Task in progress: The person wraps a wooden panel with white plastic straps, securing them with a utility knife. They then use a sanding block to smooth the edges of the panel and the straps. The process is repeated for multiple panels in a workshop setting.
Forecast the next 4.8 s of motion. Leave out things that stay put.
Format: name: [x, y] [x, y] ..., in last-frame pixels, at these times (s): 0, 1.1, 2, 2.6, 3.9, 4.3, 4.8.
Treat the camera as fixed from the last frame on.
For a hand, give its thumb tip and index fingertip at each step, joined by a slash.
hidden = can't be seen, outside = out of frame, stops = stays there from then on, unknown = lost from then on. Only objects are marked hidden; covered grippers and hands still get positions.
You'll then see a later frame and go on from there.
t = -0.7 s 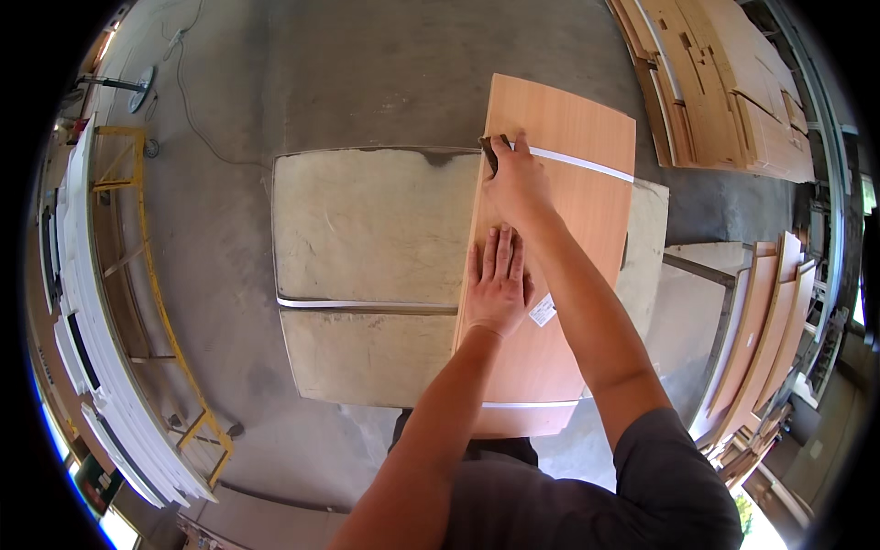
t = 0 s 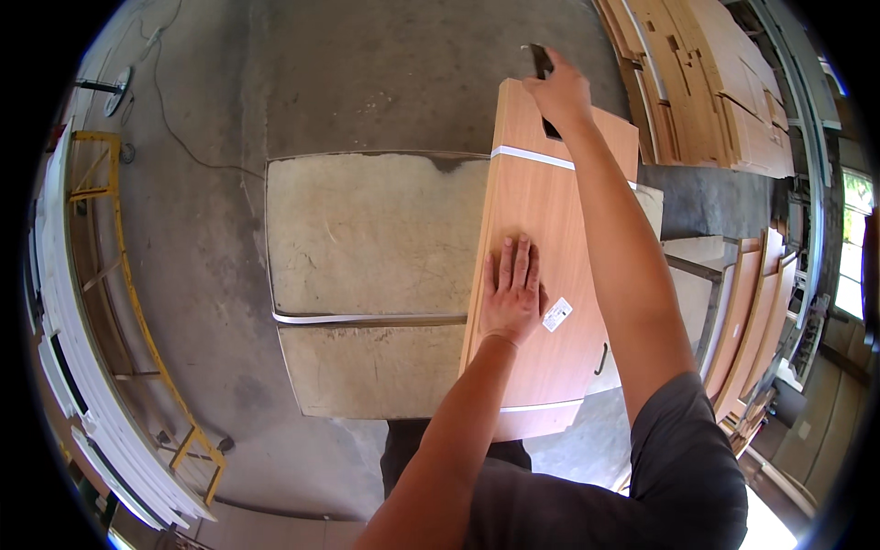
strapped bundle of wooden panels: [557, 272] [557, 272] [557, 272] [557, 272] [557, 272] [534, 284] [523, 304]
dark flat sanding block: [546, 89] [460, 416] [475, 303] [488, 169] [378, 374] [372, 363] [372, 363]
left hand: [536, 284]/[530, 246] [466, 409]/[437, 394] [473, 304]/[448, 282] [483, 182]/[460, 159] [414, 345]/[388, 316] [477, 291]/[447, 268] [449, 308]/[424, 306]
right hand: [526, 84]/[542, 63] [572, 312]/[601, 286] [567, 321]/[599, 294] [566, 325]/[598, 296] [576, 375]/[604, 366] [520, 403]/[510, 387] [504, 415]/[504, 396]

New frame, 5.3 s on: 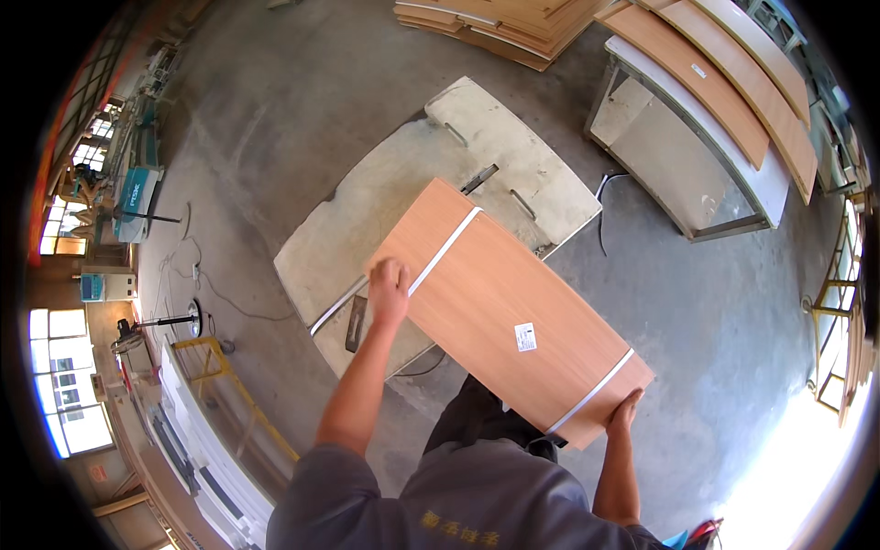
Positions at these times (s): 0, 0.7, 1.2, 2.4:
strapped bundle of wooden panels: [509, 319] [539, 331] [628, 273] [822, 268]
right hand: [642, 387]/[625, 382] [684, 376]/[660, 382] [737, 344]/[714, 345] [818, 361]/[803, 360]

